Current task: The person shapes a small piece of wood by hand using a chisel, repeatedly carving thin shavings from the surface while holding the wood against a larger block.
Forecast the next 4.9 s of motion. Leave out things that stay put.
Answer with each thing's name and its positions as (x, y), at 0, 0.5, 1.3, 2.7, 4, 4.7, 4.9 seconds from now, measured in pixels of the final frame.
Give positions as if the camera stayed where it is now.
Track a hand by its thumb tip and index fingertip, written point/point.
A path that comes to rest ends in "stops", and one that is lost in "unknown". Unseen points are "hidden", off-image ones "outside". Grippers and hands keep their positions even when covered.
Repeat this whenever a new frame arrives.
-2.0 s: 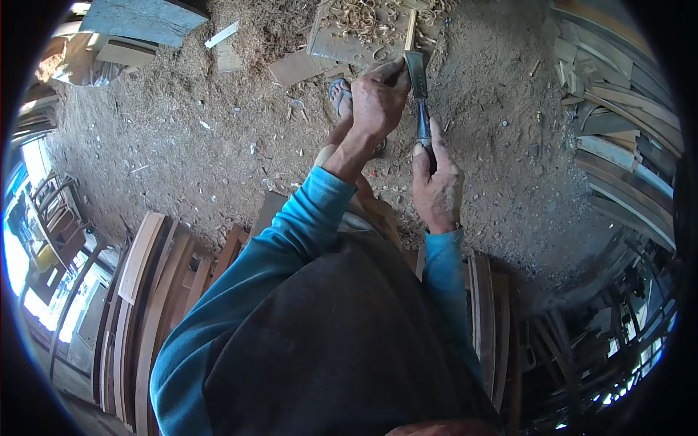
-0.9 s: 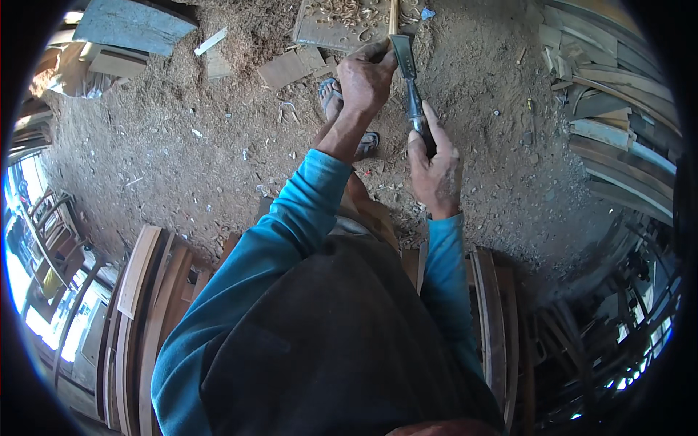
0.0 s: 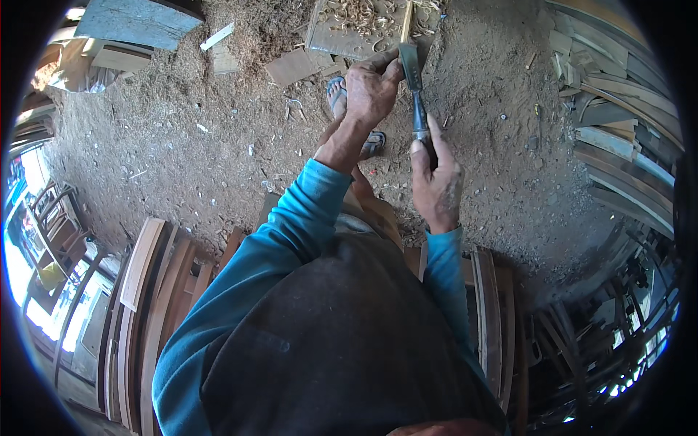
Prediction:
wide metal chisel with dark handle: (417, 96) (414, 47) (419, 67) (418, 49) (420, 51) (412, 84) (420, 49)
small thin wooden stick: (407, 24) (402, 41) (403, 32) (403, 34) (403, 32) (406, 21) (406, 30)
right hand: (419, 143)/(431, 115) (412, 84)/(424, 65) (418, 91)/(430, 77) (413, 94)/(428, 71) (419, 88)/(433, 68) (411, 124)/(423, 98) (415, 89)/(428, 69)

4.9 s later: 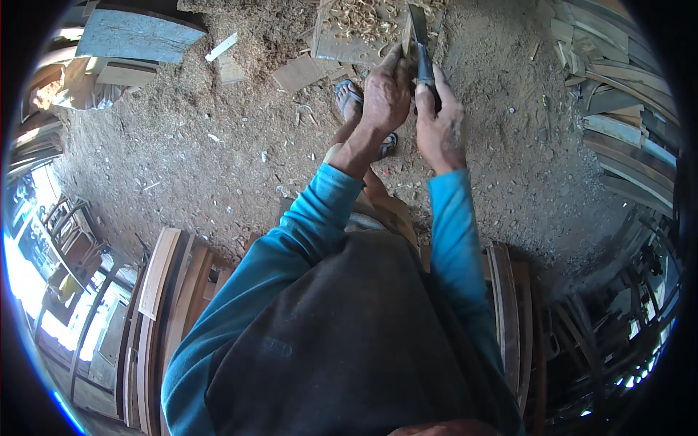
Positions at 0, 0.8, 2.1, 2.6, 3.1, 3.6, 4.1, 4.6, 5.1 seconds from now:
wide metal chisel with dark handle: (422, 51) (423, 50) (420, 51) (427, 78) (438, 59) (418, 79) (418, 70) (414, 81) (418, 46)
small thin wooden stick: (407, 33) (407, 30) (408, 36) (410, 18) (406, 30) (406, 18) (401, 40) (403, 15) (403, 35)
right hand: (421, 92)/(432, 70) (420, 86)/(434, 65) (422, 91)/(433, 68) (431, 119)/(440, 93) (443, 100)/(445, 81) (424, 120)/(435, 96) (420, 106)/(433, 81) (420, 106)/(427, 83) (421, 82)/(432, 63)

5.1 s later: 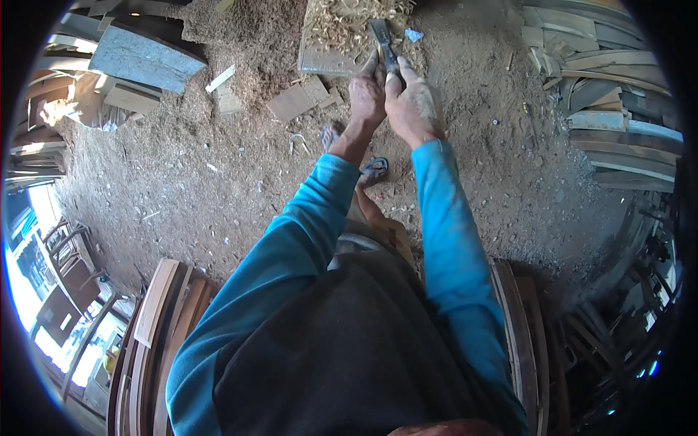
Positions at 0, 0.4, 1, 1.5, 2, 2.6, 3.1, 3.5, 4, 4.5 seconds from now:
wide metal chisel with dark handle: (388, 51) (402, 59) (395, 76) (398, 58) (391, 58) (393, 89) (396, 56) (393, 78) (385, 50) (392, 80)
small thin wooden stick: (378, 48) (384, 48) (379, 34) (379, 47) (381, 48) (377, 37) (382, 47) (378, 33) (378, 50) (374, 32)
left hand: (383, 65)/(377, 52) (386, 66)/(385, 54) (377, 66)/(382, 53) (378, 66)/(382, 54) (384, 68)/(377, 54) (378, 64)/(388, 62) (382, 61)/(391, 64) (381, 65)/(388, 60) stops
right hand: (394, 80)/(403, 66) (411, 88)/(416, 71) (405, 104)/(409, 88) (409, 87)/(412, 72) (398, 86)/(406, 72) (403, 124)/(411, 106) (401, 77)/(410, 67) (404, 110)/(410, 90) (392, 80)/(402, 69) (403, 111)/(409, 96)

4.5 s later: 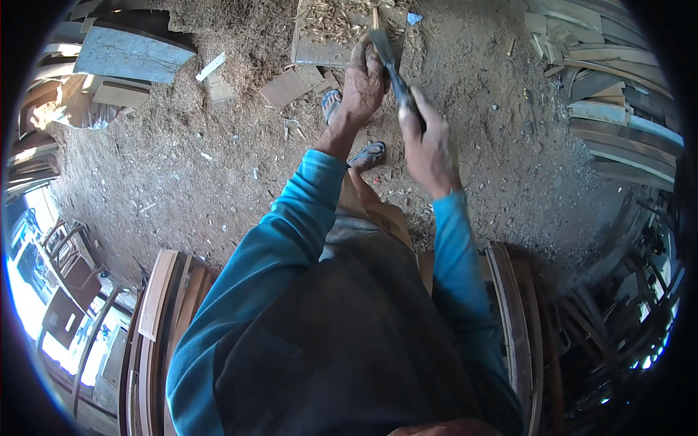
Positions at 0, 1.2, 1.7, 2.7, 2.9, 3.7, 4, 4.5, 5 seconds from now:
wide metal chisel with dark handle: (395, 74) (398, 71) (397, 64) (397, 50) (392, 45) (448, 51) (444, 41) (428, 36) (397, 78)
small thin wooden stick: (375, 20) (380, 22) (379, 19) (383, 34) (381, 36) (422, 77) (428, 71) (363, 29) (382, 22)
left hand: (378, 53)/(387, 48) (379, 53)/(376, 38) (381, 54)/(379, 37) (398, 66)/(378, 37) (395, 64)/(379, 38) (397, 104)/(410, 104) (409, 92)/(404, 81) (333, 33)/(335, 33) (373, 55)/(374, 55)
right hand: (406, 109)/(413, 91) (408, 100)/(415, 86) (407, 92)/(414, 77) (399, 78)/(412, 66) (400, 72)/(411, 61) (417, 100)/(424, 102) (422, 107)/(435, 98) (416, 90)/(430, 93) (398, 114)/(413, 106)

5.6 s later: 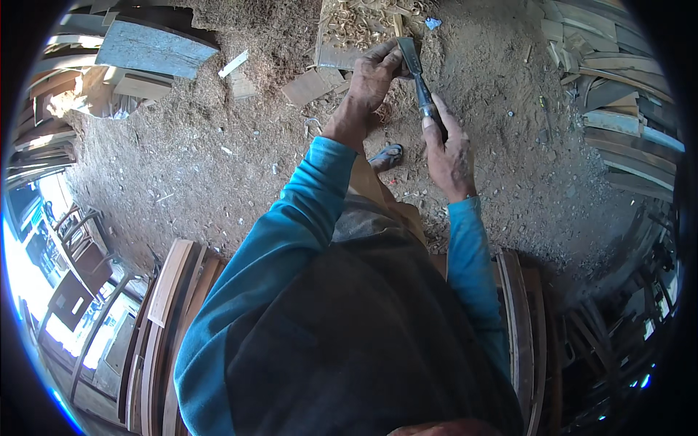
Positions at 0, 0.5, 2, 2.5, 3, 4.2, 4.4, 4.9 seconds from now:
wide metal chisel with dark handle: (420, 83) (415, 73) (415, 87) (409, 87) (408, 89) (414, 88) (412, 87) (405, 55)
right hand: (430, 119)/(434, 97) (422, 112)/(427, 94) (420, 123)/(429, 102) (406, 120)/(418, 97) (406, 117)/(419, 94) (420, 122)/(427, 102) (416, 126)/(423, 107) (410, 85)/(418, 70)

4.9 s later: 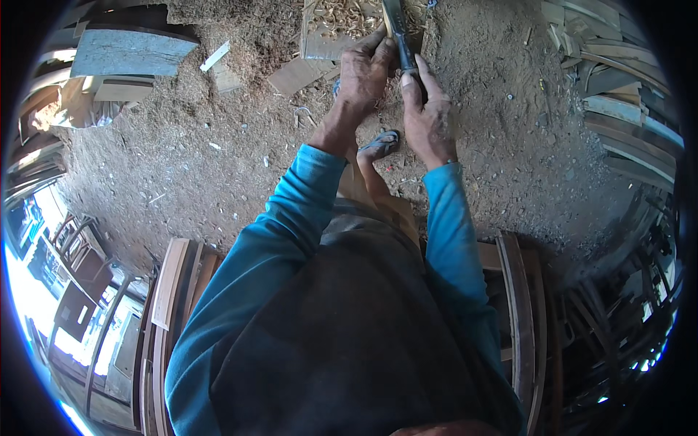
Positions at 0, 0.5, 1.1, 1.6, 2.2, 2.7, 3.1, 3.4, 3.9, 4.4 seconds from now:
wide metal chisel with dark handle: (401, 44) (408, 48) (395, 43) (414, 89) (404, 77) (400, 57) (394, 52) (398, 56) (417, 71) (408, 60)
small thin wooden stick: (387, 22) (388, 22) (380, 22) (382, 19) (385, 13) (383, 16) (381, 21) (383, 19) (384, 15) (386, 7)
left hand: (392, 41)/(390, 25) (390, 44)/(390, 30) (382, 41)/(384, 32) (384, 39)/(388, 26) (388, 39)/(391, 25) (382, 40)/(384, 24) (377, 37)/(383, 24) (379, 42)/(382, 27) (391, 37)/(392, 21) (393, 40)/(390, 20)
right hand: (409, 80)/(417, 60) (412, 86)/(421, 68) (400, 81)/(406, 66) (417, 128)/(424, 107) (410, 120)/(416, 100) (408, 93)/(412, 75) (399, 92)/(405, 76) (402, 86)/(405, 74) (424, 110)/(423, 93) (416, 93)/(426, 73)

